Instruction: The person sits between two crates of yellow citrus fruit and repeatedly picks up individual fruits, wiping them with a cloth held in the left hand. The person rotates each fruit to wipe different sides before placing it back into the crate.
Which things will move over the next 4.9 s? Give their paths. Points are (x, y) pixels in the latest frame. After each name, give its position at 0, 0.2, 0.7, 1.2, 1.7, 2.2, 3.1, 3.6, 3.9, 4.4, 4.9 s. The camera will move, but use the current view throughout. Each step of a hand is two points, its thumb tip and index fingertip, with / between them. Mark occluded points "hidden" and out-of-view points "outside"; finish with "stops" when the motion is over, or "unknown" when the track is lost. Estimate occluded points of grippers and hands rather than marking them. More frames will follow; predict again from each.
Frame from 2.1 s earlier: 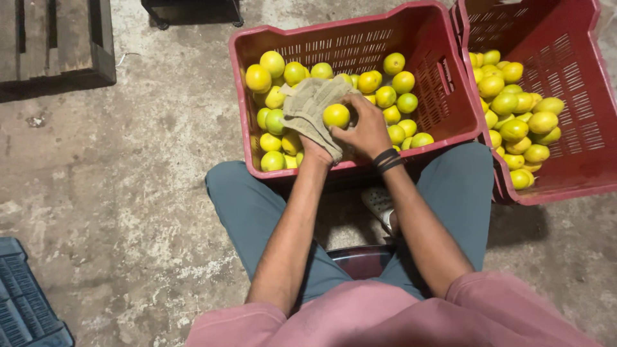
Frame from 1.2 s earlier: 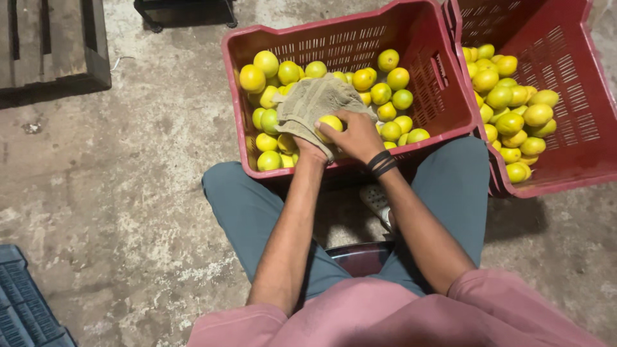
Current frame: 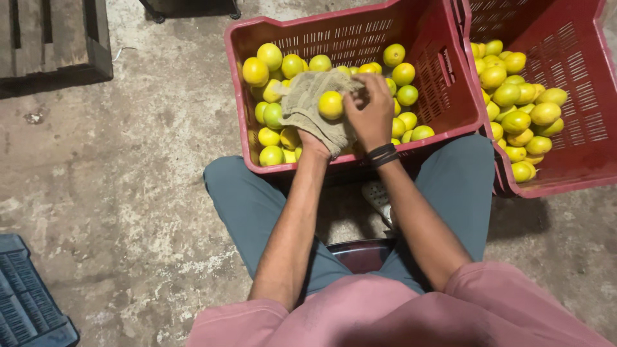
yellow citrus fruit: (331, 105) (333, 117) (328, 120) (337, 122) (333, 109) (327, 126) (327, 111) (323, 123) (326, 105) (335, 117) (335, 121)
right hand: (340, 95)/(348, 83) (328, 118)/(328, 100) (326, 112)/(330, 106) (327, 128)/(331, 107) (332, 112)/(337, 91) (334, 115)/(337, 122) (341, 108)/(347, 99) (325, 118)/(333, 114) (336, 127)/(338, 94) (339, 109)/(349, 111) (340, 111)/(345, 120)

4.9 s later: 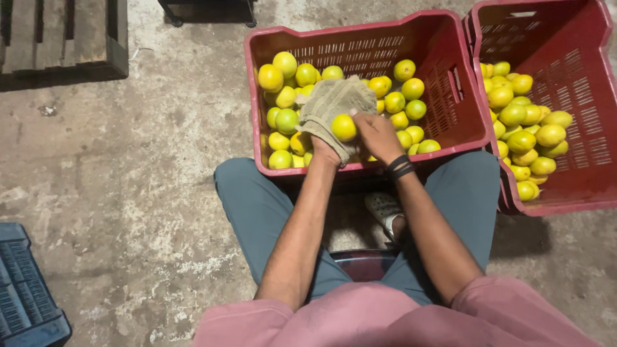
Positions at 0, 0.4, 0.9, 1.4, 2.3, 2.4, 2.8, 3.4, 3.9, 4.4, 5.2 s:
beige wiping cloth: (332, 110) (325, 112) (330, 113) (333, 117) (319, 115) (318, 114) (321, 116) (324, 118) (312, 115) stops
yellow citrus fruit: (344, 127) (345, 117) (355, 133) hidden hidden hidden hidden hidden hidden hidden hidden
large yellow citrus fruit: hidden hidden hidden hidden hidden hidden hidden (358, 97) (331, 121) (335, 121) (336, 122)
left hand: (317, 107)/(339, 96) (313, 108)/(333, 94) (310, 109)/(333, 96) (307, 108)/(331, 95) (301, 115)/(318, 97) (300, 114)/(319, 97) (299, 113)/(319, 96) (308, 106)/(330, 92) (303, 110)/(326, 99) (308, 111)/(331, 101) (307, 111)/(326, 98)
right hand: (351, 117)/(355, 126) (340, 132)/(350, 103) (361, 130)/(353, 126) (566, 125)/(546, 88) (358, 116)/(354, 102) (358, 115)/(352, 99) (355, 119)/(357, 103) (352, 107)/(352, 82) (332, 135)/(338, 104) (333, 135)/(342, 109) (334, 132)/(336, 103)

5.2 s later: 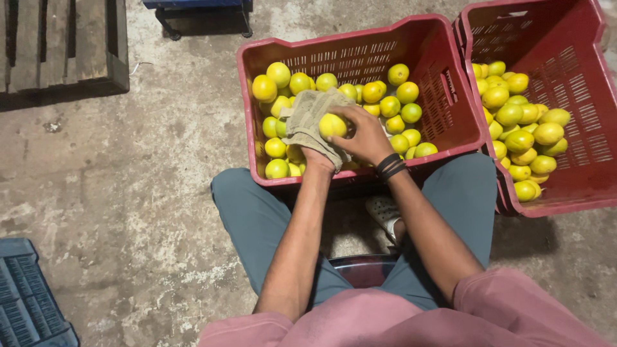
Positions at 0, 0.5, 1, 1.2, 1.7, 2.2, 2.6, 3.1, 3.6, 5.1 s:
left hand: (305, 118)/(323, 104) (303, 120)/(331, 113) (303, 117)/(322, 104) (303, 119)/(326, 106) (306, 112)/(332, 100) (301, 118)/(333, 106) (305, 112)/(326, 104) (304, 114)/(327, 101) (302, 115)/(322, 100) (305, 112)/(330, 98)
right hand: (329, 138)/(331, 109) (338, 124)/(336, 128) (328, 142)/(333, 112) (332, 143)/(337, 122) (338, 125)/(346, 103) (337, 140)/(343, 123) (327, 136)/(337, 107) (343, 121)/(341, 123) (333, 145)/(333, 115) (342, 124)/(348, 115)

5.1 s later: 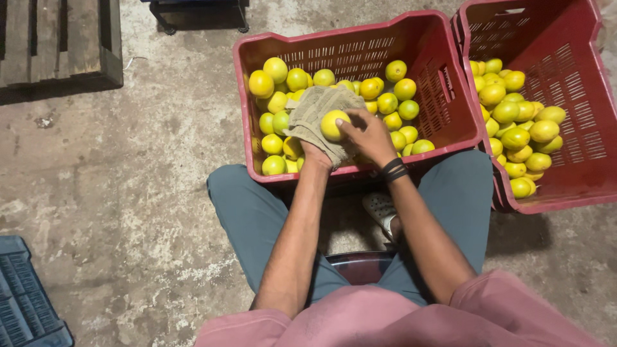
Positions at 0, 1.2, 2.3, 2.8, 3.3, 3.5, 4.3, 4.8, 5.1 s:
right hand: (341, 124)/(347, 115) (331, 137)/(341, 105) (335, 136)/(341, 109) (337, 129)/(345, 110) (336, 134)/(337, 113) (341, 129)/(340, 126) (337, 133)/(341, 127) (332, 137)/(340, 106) (334, 132)/(338, 126)

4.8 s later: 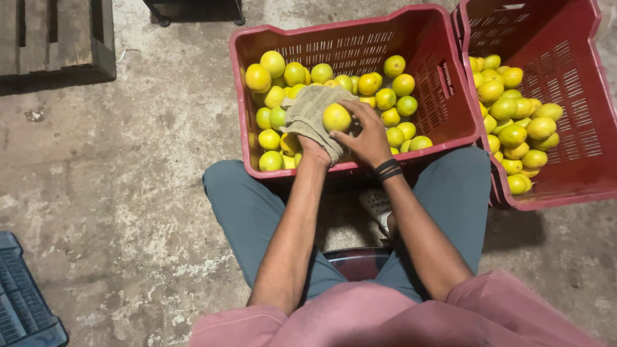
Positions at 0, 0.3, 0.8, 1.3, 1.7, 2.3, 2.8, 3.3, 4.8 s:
beige wiping cloth: (310, 116) (317, 109) (313, 113) (316, 112) (316, 115) (317, 114) (319, 109) (312, 110) (332, 111)
large yellow citrus fruit: (336, 119) (330, 128) (340, 118) (336, 125) (343, 109) (340, 123) (342, 131) (334, 119) (383, 98)
right hand: (332, 134)/(340, 103) (334, 129)/(338, 123) (339, 134)/(340, 100) (346, 114)/(350, 109) (340, 125)/(350, 93) (350, 116)/(355, 99) (340, 149)/(339, 116) (335, 135)/(343, 93) (371, 108)/(387, 83)

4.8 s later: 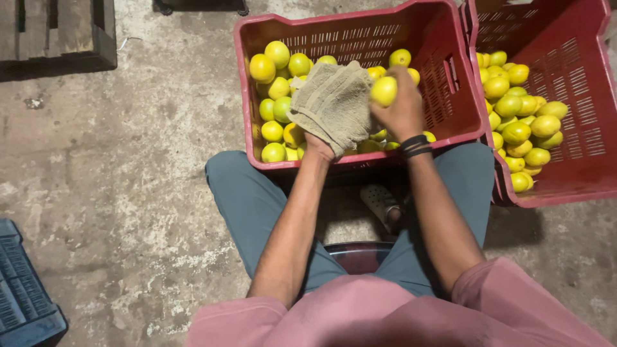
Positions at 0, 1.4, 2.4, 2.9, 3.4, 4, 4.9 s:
beige wiping cloth: (332, 104) (325, 102) (317, 101) (316, 110) (321, 101) stops
left hand: (309, 104)/(333, 92) (296, 106)/(318, 89) (306, 104)/(330, 93) (305, 101)/(328, 85) (305, 104)/(334, 97) (303, 102)/(326, 95) (305, 102)/(335, 95)
right hand: (372, 102)/(388, 76) (350, 104)/(348, 92) (332, 127)/(342, 105) (344, 118)/(347, 92) (339, 111)/(342, 126) (329, 130)/(341, 122) (332, 119)/(338, 108)

